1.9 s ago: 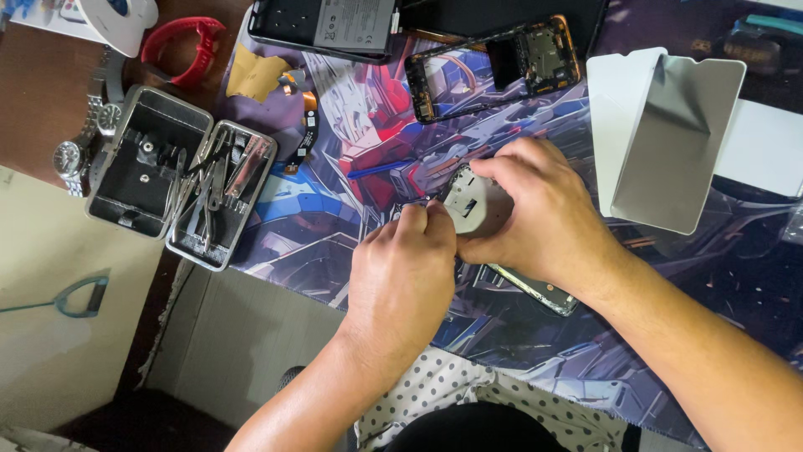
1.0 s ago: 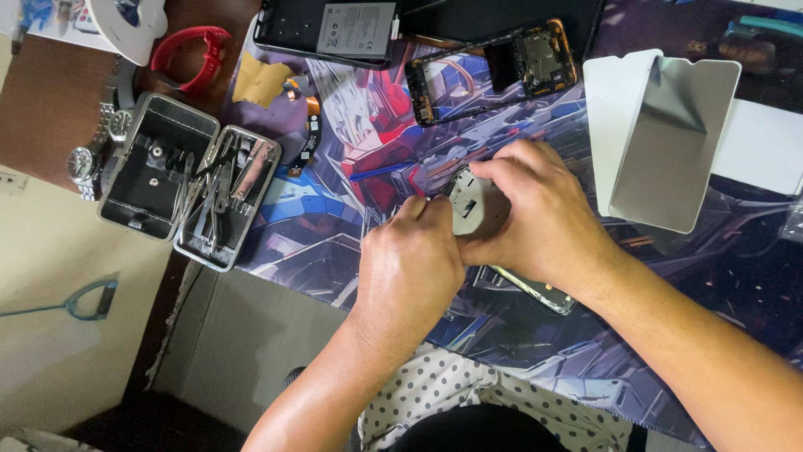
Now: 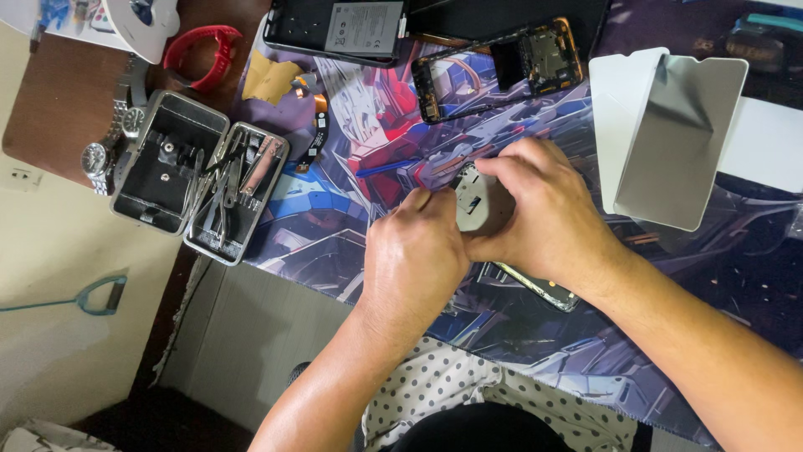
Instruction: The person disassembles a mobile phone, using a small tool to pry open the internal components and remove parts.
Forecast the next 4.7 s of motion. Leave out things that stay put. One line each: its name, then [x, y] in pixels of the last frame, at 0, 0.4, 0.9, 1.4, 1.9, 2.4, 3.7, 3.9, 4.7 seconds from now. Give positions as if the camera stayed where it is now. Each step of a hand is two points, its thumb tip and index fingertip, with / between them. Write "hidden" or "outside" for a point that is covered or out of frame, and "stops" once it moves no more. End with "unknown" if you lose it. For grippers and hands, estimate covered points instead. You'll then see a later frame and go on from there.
left hand: [448, 219]/[446, 216] [453, 231]/[446, 220] [449, 232]/[444, 223] [458, 229]/[447, 221] [451, 221]/[448, 213] [451, 213]/[447, 213] [451, 212]/[448, 209] [450, 206]/[450, 204] [449, 203]/[449, 203]

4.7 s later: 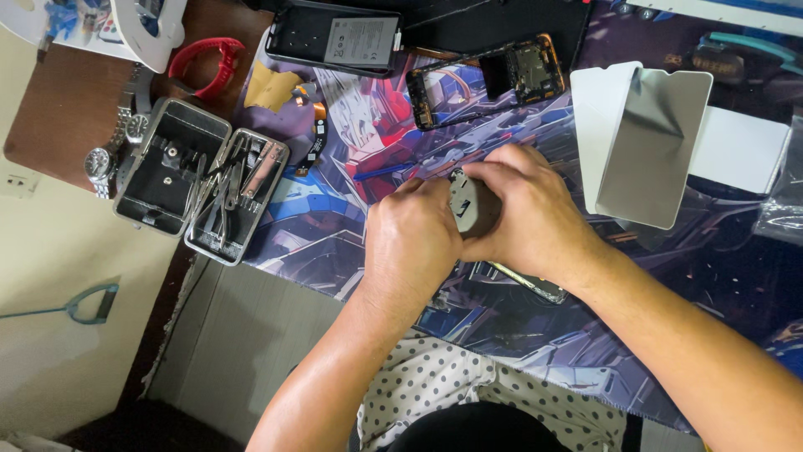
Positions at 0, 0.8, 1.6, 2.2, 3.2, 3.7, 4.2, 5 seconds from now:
silver and black phone chassis: [484, 222] [485, 220] [483, 218] [485, 215] [489, 217] [502, 235] [513, 241] [516, 252]
small metal pry tool: hidden hidden [436, 186] hidden [442, 170] [420, 200] [415, 206] hidden
left hand: [442, 204]/[442, 204] [437, 202]/[439, 202] [420, 185]/[443, 166] [424, 183]/[444, 158] [422, 170]/[437, 160] [392, 147]/[392, 140] [390, 180]/[390, 163] [443, 206]/[436, 214]
right hand: [458, 247]/[469, 168] [460, 247]/[469, 166] [454, 241]/[466, 168] [453, 244]/[475, 170] [451, 244]/[475, 172] [461, 177]/[462, 164] [471, 177]/[478, 171] [476, 176]/[487, 164]

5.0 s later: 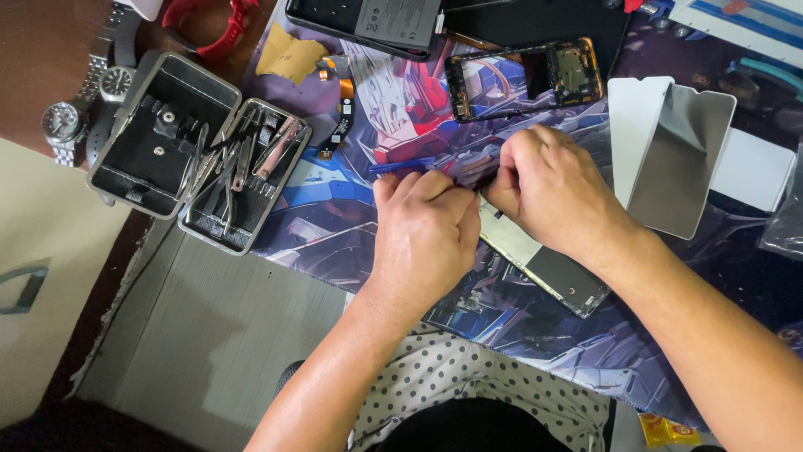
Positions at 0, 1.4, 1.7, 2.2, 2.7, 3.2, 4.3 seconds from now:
silver and black phone chassis: [537, 254] [523, 246] [499, 241] [491, 230] [482, 220] stops
small metal pry tool: hidden [509, 188] [502, 193] [528, 228] [517, 218] [538, 220] [532, 225]
left hand: [475, 202]/[468, 210] [494, 219]/[501, 195] [487, 232]/[495, 201] [506, 262]/[520, 232] [491, 257]/[508, 226] [508, 261]/[523, 227] [504, 265]/[524, 242]
right hand: [500, 172]/[514, 161] [519, 206]/[529, 195] [533, 182]/[536, 152] [524, 177]/[537, 177] [533, 183]/[547, 185] stops

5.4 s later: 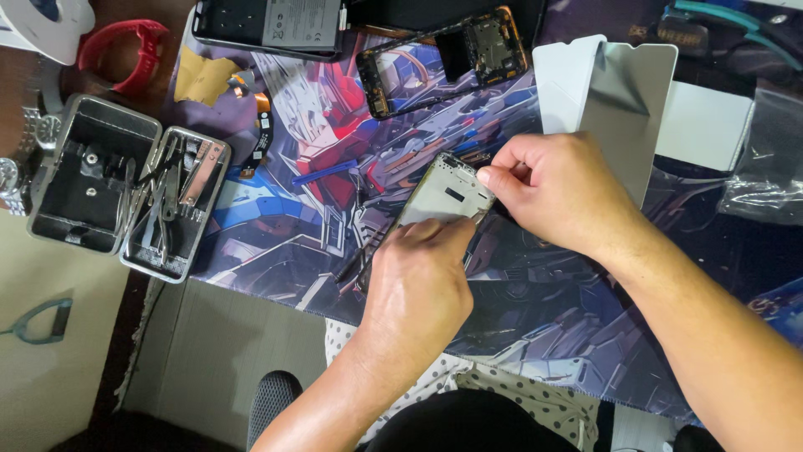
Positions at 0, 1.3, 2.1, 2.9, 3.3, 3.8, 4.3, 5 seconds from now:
silver and black phone chassis: [432, 216] [442, 200] [430, 201] [437, 200] [435, 201] [430, 211] [431, 211] [470, 221]
left hand: [448, 254]/[469, 228] [454, 232]/[481, 212] [470, 233]/[483, 211] [454, 234]/[478, 218] [465, 232]/[483, 213] [474, 236]/[485, 215] [476, 230]/[486, 208] [461, 221]/[480, 209]
right hand: [483, 177]/[497, 177] [487, 175]/[499, 183] [485, 172]/[495, 181] [485, 175]/[496, 181] [485, 173]/[494, 182] [483, 175]/[493, 181] [485, 174]/[492, 183] [508, 215]/[509, 195]

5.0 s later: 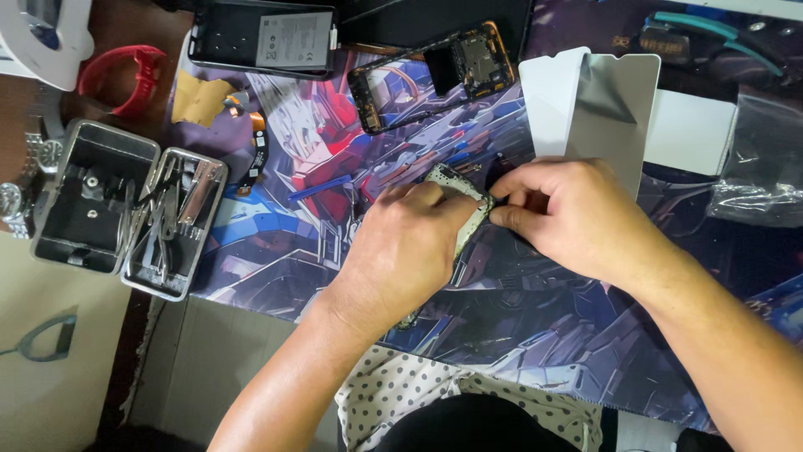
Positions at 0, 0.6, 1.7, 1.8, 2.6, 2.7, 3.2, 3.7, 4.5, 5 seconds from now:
silver and black phone chassis: [459, 226] [454, 225] [490, 242] [484, 235] [471, 213] stops
small metal pry tool: hidden hidden [441, 197] hidden hidden hidden hidden [411, 140] hidden hidden
left hand: [450, 226]/[468, 215] [443, 226]/[469, 201] [425, 210]/[420, 203] [416, 213]/[415, 211] [426, 216]/[426, 189] [429, 213]/[427, 188] [422, 177]/[426, 177] [436, 138]/[427, 134] [457, 161]/[435, 176] [440, 129]/[419, 157]
right hand: [496, 219]/[496, 199] [494, 218]/[492, 198] [480, 189]/[478, 162] [472, 191]/[478, 161] [446, 232]/[468, 164] [445, 232]/[468, 166] [436, 234]/[469, 165] [432, 235]/[467, 165] [444, 231]/[467, 169] [434, 238]/[469, 166]

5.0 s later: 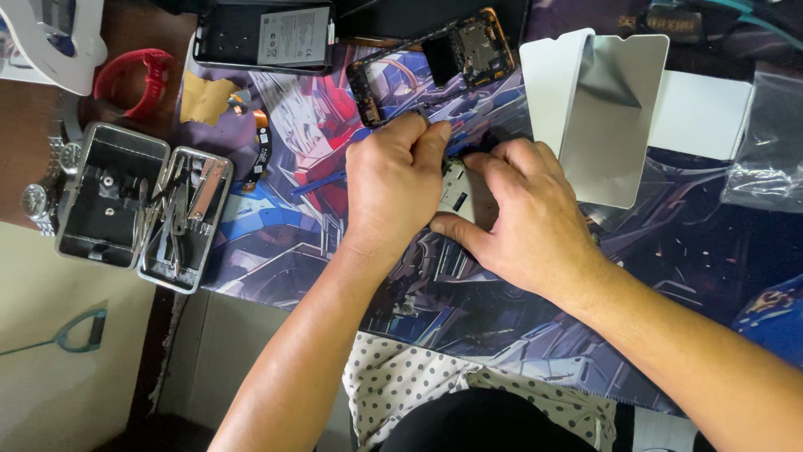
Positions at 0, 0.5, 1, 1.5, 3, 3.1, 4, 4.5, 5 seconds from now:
small metal pry tool: hidden [436, 158] [428, 143] [420, 127] [440, 156] [420, 140] [447, 152] stops
left hand: [442, 124]/[422, 153] [431, 144]/[427, 161] [451, 153]/[437, 162] [440, 130]/[429, 144] [435, 136]/[426, 149] [438, 143]/[431, 157] [446, 127]/[439, 147] [437, 129]/[436, 150] [441, 129]/[431, 143]

